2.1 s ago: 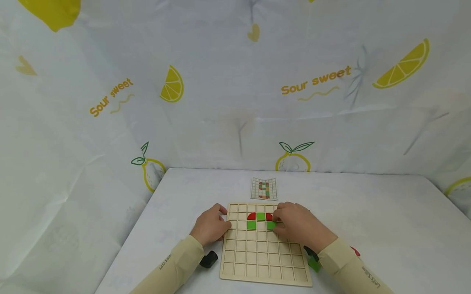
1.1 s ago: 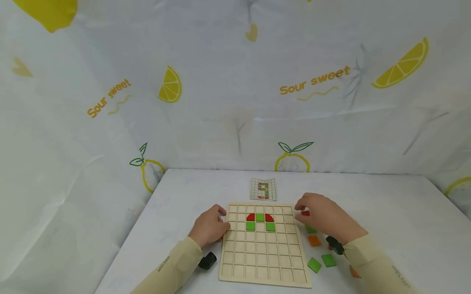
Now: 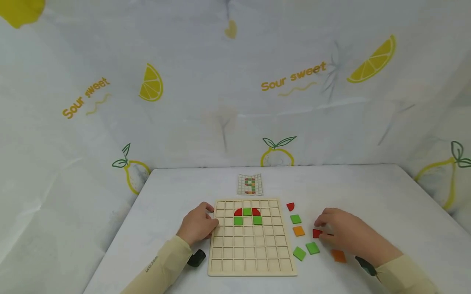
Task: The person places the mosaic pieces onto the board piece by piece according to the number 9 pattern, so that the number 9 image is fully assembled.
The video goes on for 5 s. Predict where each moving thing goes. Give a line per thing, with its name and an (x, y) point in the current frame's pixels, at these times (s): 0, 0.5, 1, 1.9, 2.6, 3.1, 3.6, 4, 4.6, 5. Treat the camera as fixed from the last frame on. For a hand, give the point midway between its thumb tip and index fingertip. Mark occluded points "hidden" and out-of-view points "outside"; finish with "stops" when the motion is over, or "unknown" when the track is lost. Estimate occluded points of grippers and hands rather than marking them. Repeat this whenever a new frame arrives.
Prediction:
red quarter-circle tile: (316, 234) (316, 227) (318, 227) (260, 216) (239, 228) stops
right hand: (323, 236) (320, 231) (327, 232) (269, 222) (247, 231) stops

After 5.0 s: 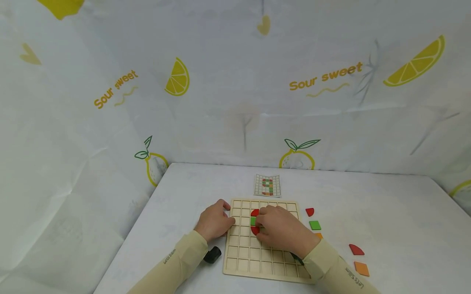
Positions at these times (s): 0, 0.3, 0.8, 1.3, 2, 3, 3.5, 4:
green square tile: (315, 225) (315, 225) (315, 225) (315, 225) (315, 225) (308, 219) (286, 219) (276, 224)
right hand: (265, 236) (265, 236) (266, 233) (305, 227) (326, 229) (318, 226) (295, 225) (284, 230)

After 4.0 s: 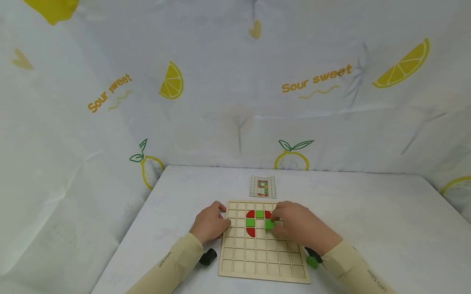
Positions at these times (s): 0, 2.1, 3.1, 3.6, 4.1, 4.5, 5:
green square tile: (270, 225) (260, 232) stops
orange square tile: (355, 267) (355, 267) (355, 267) (355, 267) (354, 265) (346, 249) (310, 228)
right hand: (278, 230) (271, 235) (327, 241) (362, 266) (360, 271) (352, 255) (318, 233)

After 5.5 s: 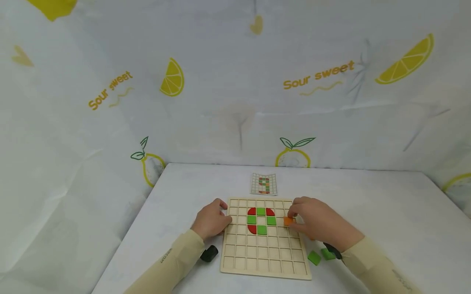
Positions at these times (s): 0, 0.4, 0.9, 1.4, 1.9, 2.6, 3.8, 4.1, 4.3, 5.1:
orange square tile: (288, 221) (276, 224) (272, 227) stops
right hand: (295, 228) (284, 230) (280, 232) (281, 233) (280, 234) (280, 234) (317, 225) (331, 235) (338, 247) (337, 259)

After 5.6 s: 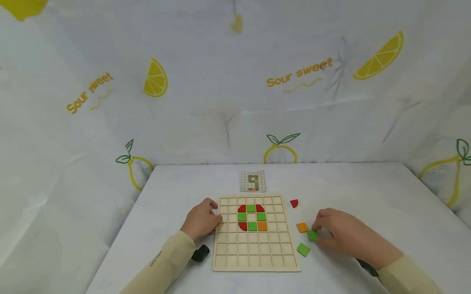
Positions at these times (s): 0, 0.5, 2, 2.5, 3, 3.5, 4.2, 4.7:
green square tile: (312, 235) (288, 224) (264, 232) stops
right hand: (321, 240) (297, 228) (272, 237) (272, 238) (272, 237) (272, 237) (303, 245) (312, 256)

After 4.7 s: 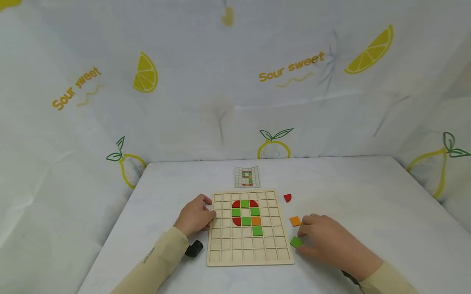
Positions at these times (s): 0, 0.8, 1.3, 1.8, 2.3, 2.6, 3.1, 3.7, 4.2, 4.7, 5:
green square tile: (296, 243) (297, 237) (281, 232) (264, 235) (259, 239) stops
right hand: (305, 250) (305, 244) (288, 237) (275, 240) (269, 244) (269, 244) (269, 244) (269, 244) (270, 245) (270, 240) (283, 224)

